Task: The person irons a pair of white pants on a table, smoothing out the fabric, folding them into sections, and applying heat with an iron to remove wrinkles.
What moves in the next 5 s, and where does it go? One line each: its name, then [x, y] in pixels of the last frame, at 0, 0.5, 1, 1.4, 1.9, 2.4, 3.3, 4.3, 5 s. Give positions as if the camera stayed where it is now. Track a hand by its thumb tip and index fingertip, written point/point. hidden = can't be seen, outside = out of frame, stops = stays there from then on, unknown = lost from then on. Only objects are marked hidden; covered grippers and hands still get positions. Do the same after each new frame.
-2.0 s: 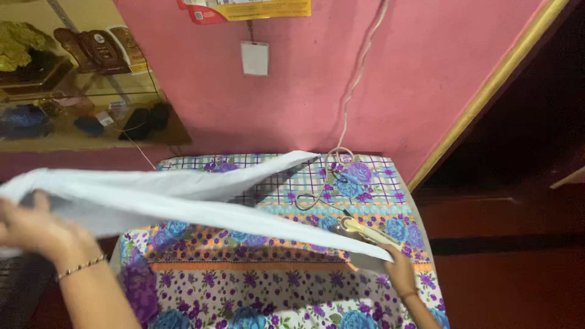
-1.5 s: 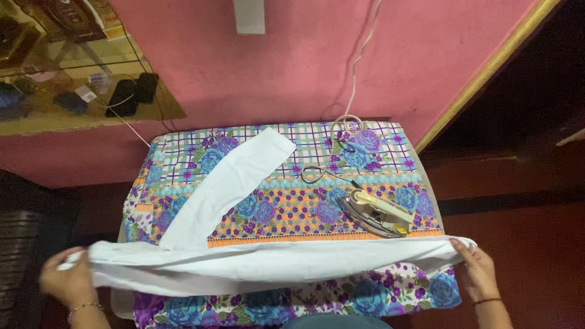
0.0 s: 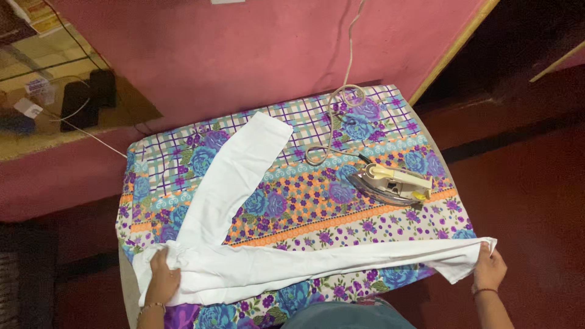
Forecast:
white pants: [256, 265] [259, 257] [256, 259] [268, 239] [274, 229] [259, 227] stops
electric iron with cream handle: [391, 186] [391, 186] [391, 186] [391, 186] [394, 180] [382, 184] [429, 233] [306, 217] [303, 219]
left hand: [178, 268]/[167, 243] [148, 253]/[134, 254] [92, 265]/[77, 269] [159, 200]/[149, 205] [232, 254]/[208, 247] [269, 295]/[268, 288] [291, 274]/[287, 274] [240, 277]/[240, 276] [253, 278]/[252, 278]
right hand: [485, 235]/[477, 237] [494, 236]/[486, 237] [492, 236]/[488, 244] [461, 215]/[463, 220] [411, 177]/[414, 170] [378, 180]/[386, 185] [429, 231]/[432, 228] [303, 213]/[302, 211] [299, 212]/[308, 214]

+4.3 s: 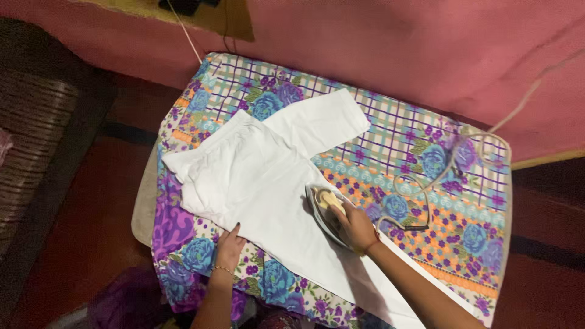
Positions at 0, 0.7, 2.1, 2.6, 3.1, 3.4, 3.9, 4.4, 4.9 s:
electric iron with cream handle: [333, 217] [325, 213] [330, 243] [282, 207] [322, 255] [367, 288] [385, 296] [377, 271] [373, 268]
left hand: [238, 225]/[239, 223] [249, 234]/[248, 232] [234, 218]/[231, 215] [227, 220]/[231, 215] [250, 230]/[251, 225] [263, 240]/[260, 234] [308, 263]/[309, 261] [339, 299]/[341, 293] [337, 289]/[337, 289]
right hand: [333, 212]/[332, 208] [328, 207]/[334, 213] [325, 240]/[333, 246] [269, 199]/[281, 207] [318, 258]/[326, 254] [373, 297]/[378, 291] [396, 308]/[401, 300] [408, 283]/[411, 271] outside

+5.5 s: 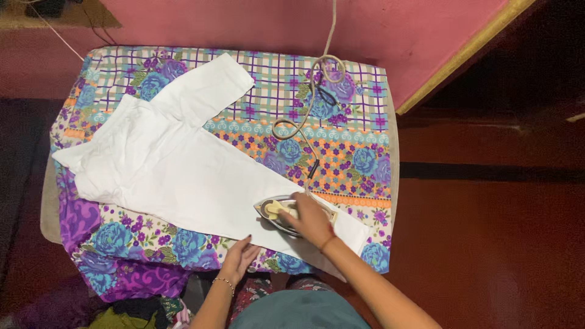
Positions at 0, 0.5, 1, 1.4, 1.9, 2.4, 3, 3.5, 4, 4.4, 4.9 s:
white pants: [187, 172] [187, 172] [187, 172] [187, 172] [187, 172] [173, 158] [203, 171] [214, 180] [190, 187] [223, 193] [202, 191]
electric iron with cream handle: [292, 216] [311, 230] [343, 244] [347, 185] [345, 170] [354, 169] stops
left hand: [248, 238]/[252, 238] [234, 231]/[240, 229] [221, 217]/[226, 214] [214, 222]/[220, 222] [204, 222]/[213, 219] [126, 191]/[139, 184] [217, 193]/[214, 183] [185, 192]/[173, 158] [210, 196]/[218, 191] [201, 209]/[209, 193] [129, 182]/[139, 162]
right hand: [281, 212]/[292, 199] [288, 226]/[304, 227] [329, 235]/[342, 235] [339, 167]/[348, 173] [337, 153]/[347, 159] [306, 165]/[320, 153] [215, 166]/[223, 154] [250, 198]/[252, 190] [226, 189]/[207, 167] [272, 170]/[259, 168] [270, 136]/[273, 126]

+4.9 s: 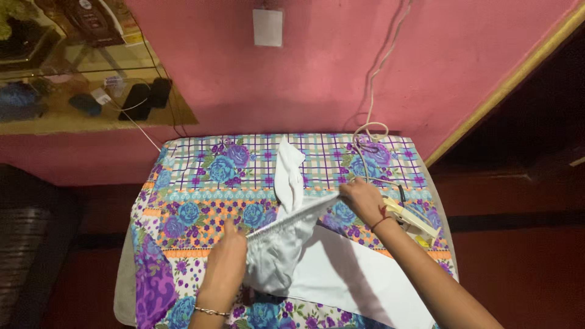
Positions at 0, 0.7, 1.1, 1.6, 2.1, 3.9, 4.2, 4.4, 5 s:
white pants: [306, 251] [357, 216] [402, 252] [434, 242] [414, 196] [514, 56] [549, 118] [509, 158] [392, 246]
left hand: [233, 250]/[240, 232] [268, 200]/[243, 173] [372, 220]/[338, 169] [420, 202]/[409, 136] [385, 163]/[358, 104] [323, 208]/[325, 200] [287, 232]/[296, 223] [266, 237]/[272, 227] [186, 236]/[192, 228]
right hand: [339, 199]/[342, 190] [409, 161]/[408, 160] [372, 205]/[380, 199] [419, 193]/[421, 148] [419, 123]/[451, 106] unknown

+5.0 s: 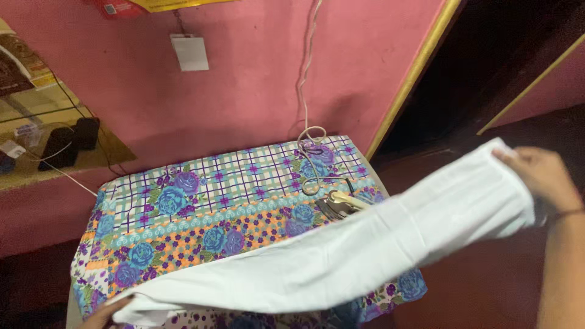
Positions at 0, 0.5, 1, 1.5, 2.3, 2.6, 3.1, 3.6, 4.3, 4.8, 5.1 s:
white pants: [343, 256] [308, 293] [312, 288] [303, 267] [302, 277] [303, 283] [296, 289] [291, 297] [264, 300] [251, 303] [249, 296]
left hand: [141, 297]/[149, 286] [177, 291]/[163, 288] [161, 297]/[153, 301] [152, 267]/[130, 268] [158, 310]/[145, 314] [146, 312]/[128, 314] [153, 325]/[145, 328] outside outside outside [144, 326]/[141, 327]
right hand: [495, 153]/[498, 164] [420, 252]/[430, 240] [453, 246]/[458, 244] [447, 237]/[446, 234] [430, 252]/[453, 252] [436, 251]/[459, 250] [391, 269]/[396, 254] [202, 266]/[202, 258] [167, 288]/[169, 282] [157, 286]/[160, 277] [153, 269]/[155, 260]

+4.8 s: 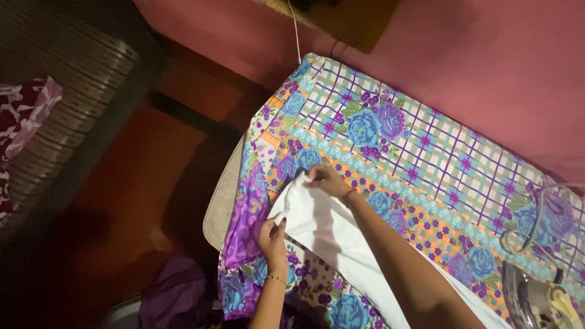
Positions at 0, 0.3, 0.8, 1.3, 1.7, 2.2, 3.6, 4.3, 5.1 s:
white pants: [366, 270] [371, 264] [408, 283] [414, 294] [414, 294] [389, 269] [427, 296] [423, 299] [422, 302]
electric iron with cream handle: [545, 302] [545, 302] [545, 302] [545, 302] [545, 302] [545, 302] [545, 302] [545, 302] [541, 316]
left hand: [284, 221]/[280, 216] [280, 210]/[276, 208] [277, 208]/[269, 201] [287, 217]/[279, 208] [302, 224]/[297, 217] [350, 266]/[346, 259] [499, 312]/[500, 303] [503, 303]/[501, 299] outside/[407, 307]
right hand: [306, 186]/[314, 181] [314, 170]/[320, 163] [326, 220]/[330, 202] [359, 306]/[354, 280] outside/[436, 319] outside outside outside [558, 301]/[551, 313]

